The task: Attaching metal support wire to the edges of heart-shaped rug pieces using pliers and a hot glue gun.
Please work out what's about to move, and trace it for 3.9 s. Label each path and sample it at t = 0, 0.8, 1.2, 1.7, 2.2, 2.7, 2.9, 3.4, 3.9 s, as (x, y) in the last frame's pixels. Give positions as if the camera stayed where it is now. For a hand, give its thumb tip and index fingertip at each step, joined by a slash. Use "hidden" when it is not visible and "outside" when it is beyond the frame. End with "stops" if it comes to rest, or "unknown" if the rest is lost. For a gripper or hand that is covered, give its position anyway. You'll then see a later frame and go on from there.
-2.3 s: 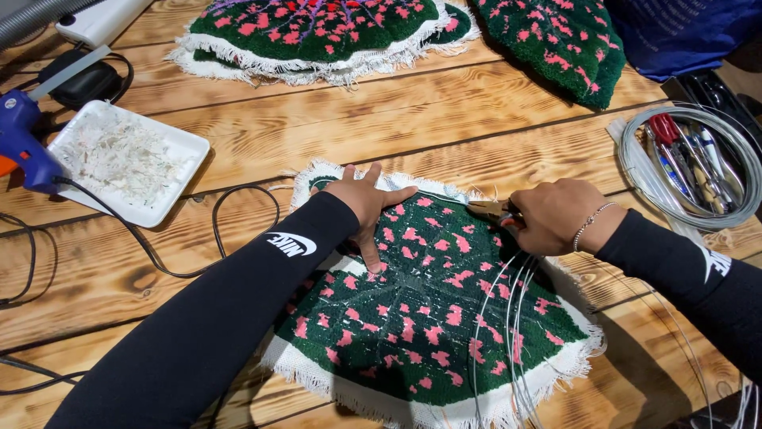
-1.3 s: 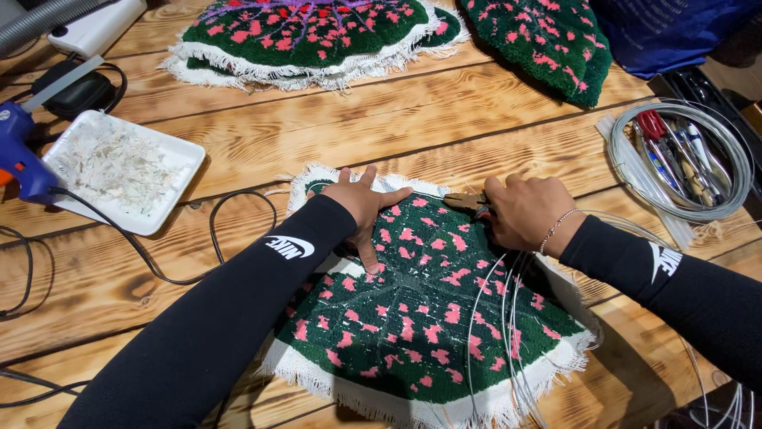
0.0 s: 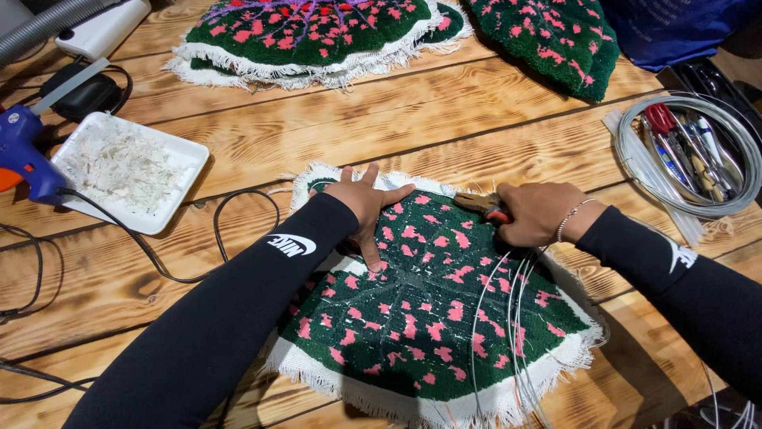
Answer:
red-handled pliers: (487, 207) (505, 209) (507, 207) (524, 207) (523, 221) (505, 215) (502, 217) (500, 223) (511, 225)
looped silver support wire: (526, 259) (531, 254) (530, 248) (533, 249) (530, 262) (526, 266) (526, 269) (528, 276) (529, 279)
right hand: (499, 230)/(516, 211) (539, 208)/(537, 197) (541, 205)/(531, 188) (550, 214)/(545, 203) (538, 238)/(560, 226) (517, 232)/(527, 203) (516, 233)/(531, 211) (516, 247)/(535, 235) (523, 254)/(541, 225)

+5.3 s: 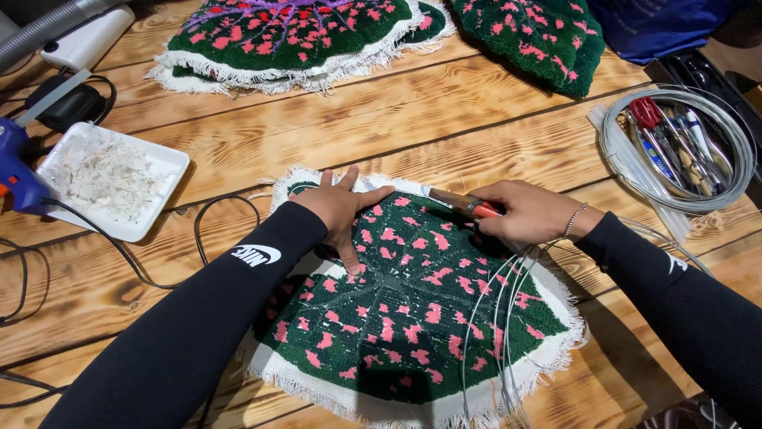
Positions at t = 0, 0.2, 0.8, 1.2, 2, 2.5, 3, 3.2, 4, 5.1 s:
red-handled pliers: (467, 205) (473, 213) (472, 238) (471, 230) (474, 240) (469, 240) (458, 224) (440, 204) stops
green and pink fringed rug piece: (402, 297) (402, 297) (402, 297) (402, 297) (402, 297) (394, 292) (391, 290) (391, 283) stops
looped silver support wire: (519, 261) (518, 264) (512, 277) (503, 277) (503, 282) (502, 284) (504, 275) (503, 255) (501, 244) (500, 239)
left hand: (347, 281)/(394, 188) (348, 281)/(394, 188) (348, 284)/(385, 181) (342, 285)/(380, 193) (341, 284)/(366, 197) (347, 280)/(309, 179) (343, 276)/(302, 185) (346, 276)/(330, 188) (337, 265)/(296, 183) (400, 227)/(396, 182)
right hand: (476, 228)/(473, 211) (481, 236)/(477, 218) (486, 261)/(466, 228) (485, 253)/(474, 238) (481, 260)/(452, 223) (476, 264)/(455, 225) (469, 246)/(451, 210) (458, 217)/(432, 188) stops

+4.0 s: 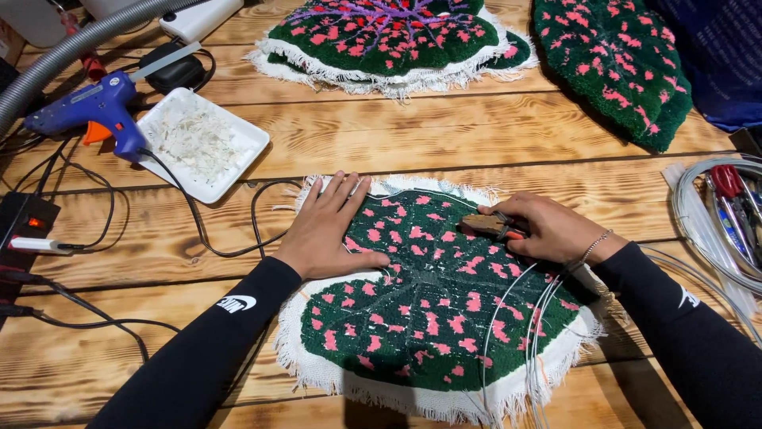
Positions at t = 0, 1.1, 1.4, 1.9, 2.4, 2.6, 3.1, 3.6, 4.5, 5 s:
red-handled pliers: (498, 226) (498, 224) (499, 221) (511, 219) (574, 203) (580, 207) (592, 221) (562, 218) (497, 202) (495, 197)
looped silver support wire: (555, 282) (555, 277) (556, 275) (557, 274) (568, 266) (571, 265) (578, 269) (573, 278) (535, 296) (535, 298)
left hand: (386, 266)/(363, 179) (454, 243)/(458, 197) (458, 255)/(457, 197) (458, 254)/(456, 196) (459, 254)/(459, 195) (461, 255)/(459, 195) (463, 253)/(459, 193) (462, 254)/(460, 195) (462, 255)/(458, 193) (462, 259)/(454, 186)
right hand: (510, 246)/(485, 211) (510, 245)/(486, 212) (510, 244)/(489, 212) (518, 242)/(502, 216) (579, 221)/(572, 198) (572, 223)/(581, 219) (578, 239)/(601, 236) (553, 239)/(579, 240) (497, 215)/(525, 218) (494, 211)/(522, 218)

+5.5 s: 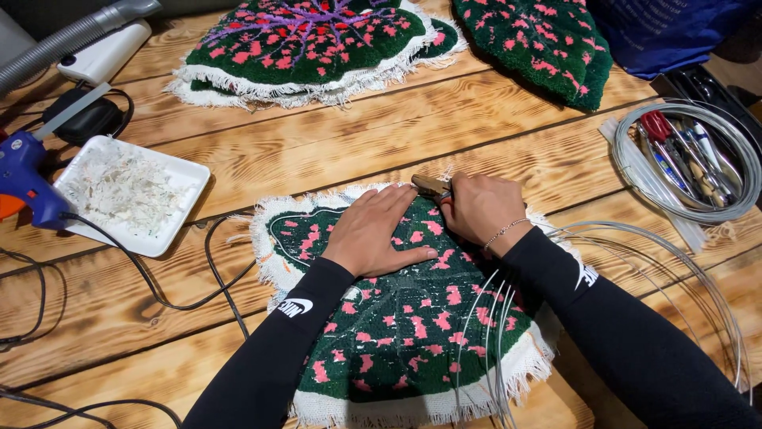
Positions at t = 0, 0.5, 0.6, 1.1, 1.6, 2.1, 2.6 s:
red-handled pliers: (442, 192) (465, 196) (471, 196) (473, 193) (483, 184) (491, 189) (494, 188)
looped silver support wire: (506, 282) (510, 266) (510, 265) (511, 257) (518, 249) stops
right hand: (445, 198)/(464, 195) (471, 206)/(487, 200) (474, 209)/(487, 202) (469, 208)/(481, 204) (472, 203)/(484, 207) (480, 208)/(500, 215) (481, 207)/(502, 214)

